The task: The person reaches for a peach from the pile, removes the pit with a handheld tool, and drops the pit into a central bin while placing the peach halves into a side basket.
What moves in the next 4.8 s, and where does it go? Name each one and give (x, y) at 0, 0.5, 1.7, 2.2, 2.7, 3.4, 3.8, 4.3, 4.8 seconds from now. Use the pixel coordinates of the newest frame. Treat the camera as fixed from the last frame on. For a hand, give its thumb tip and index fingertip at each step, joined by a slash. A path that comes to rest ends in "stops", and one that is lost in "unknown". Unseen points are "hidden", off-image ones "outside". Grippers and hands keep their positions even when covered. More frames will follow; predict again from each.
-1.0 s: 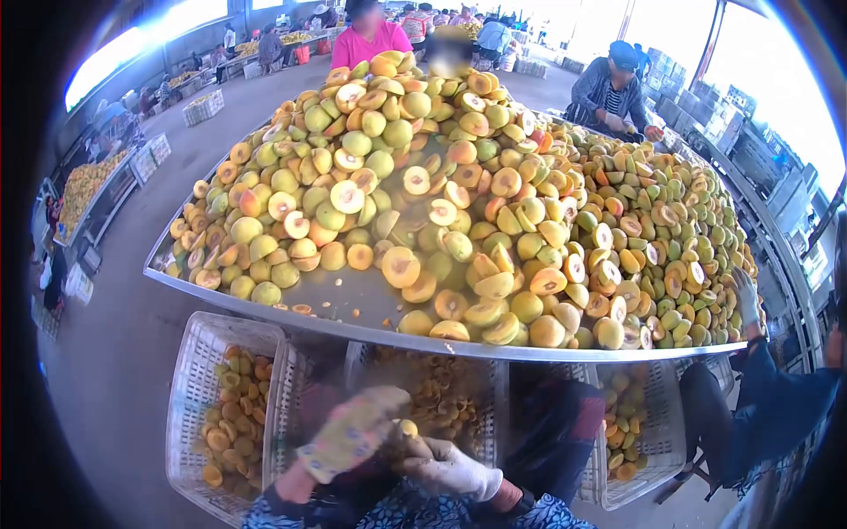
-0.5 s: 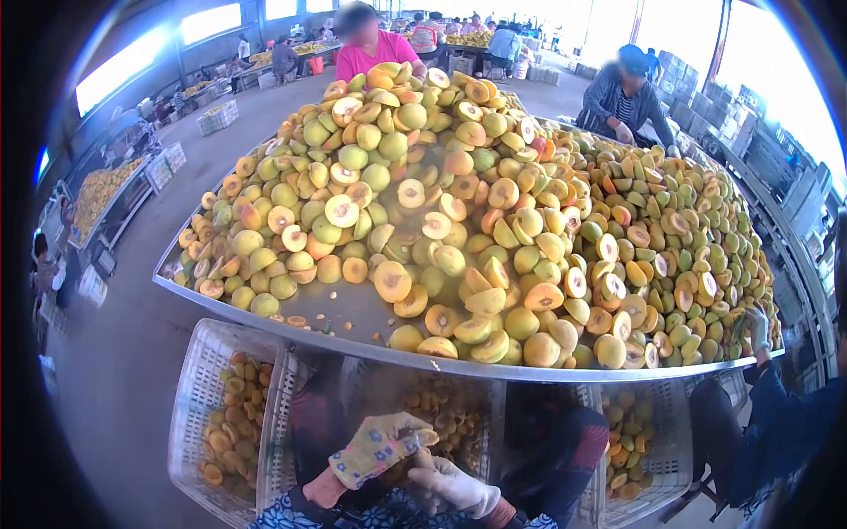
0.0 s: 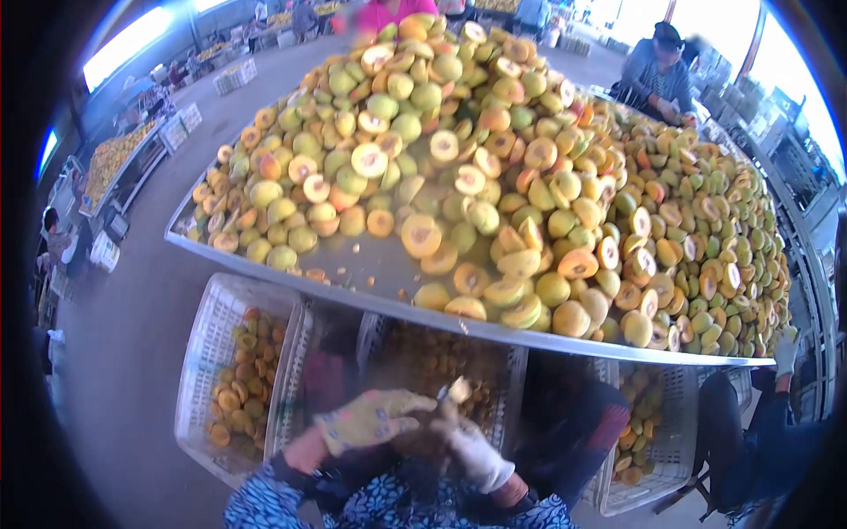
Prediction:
wooden-handled pitting tool: (449, 405) (468, 392) (406, 430) (413, 432) (419, 443) (413, 430) (428, 416) (419, 420) (437, 402)
yellow peach half: (421, 235) (432, 232) (388, 407) (391, 413) (418, 415) (405, 400) (195, 407) hidden hidden
yellow peach half: (439, 258) (439, 258) (439, 258) (439, 258) (439, 258) (439, 258) (439, 258) (439, 258) (369, 290)
left hand: (415, 418)/(418, 410) (430, 250)/(422, 211) (368, 386)/(391, 383) (359, 400)/(394, 381) (398, 394)/(421, 392) (369, 362)/(414, 376) (196, 385)/(199, 383) (417, 263)/(405, 244) (337, 266)/(367, 264)
right hand: (438, 427)/(429, 424) (455, 405)/(453, 415) (395, 448)/(402, 429) (406, 449)/(398, 450) (408, 460)/(415, 470) (427, 446)/(432, 464) (427, 431)/(440, 421) (418, 438)/(423, 422) (433, 421)/(437, 412)

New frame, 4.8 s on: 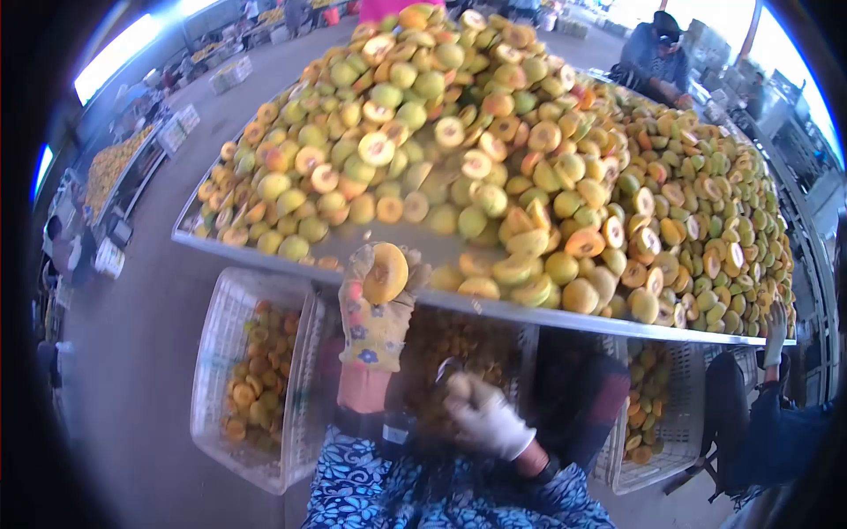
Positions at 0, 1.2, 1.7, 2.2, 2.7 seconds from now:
wooden-handled pitting tool: (454, 381) (428, 424) (436, 411) (451, 396) (448, 404)
yellow peach half: (385, 272) (405, 404) (426, 389) hidden hidden
left hand: (354, 251)/(383, 248) (381, 397)/(416, 380) (409, 361)/(442, 377) (252, 362)/(247, 341) (425, 269)/(425, 247)
right hand: (451, 400)/(454, 392) (422, 446)/(419, 444) (445, 437)/(447, 448) (457, 414)/(468, 403) (451, 423)/(458, 409)

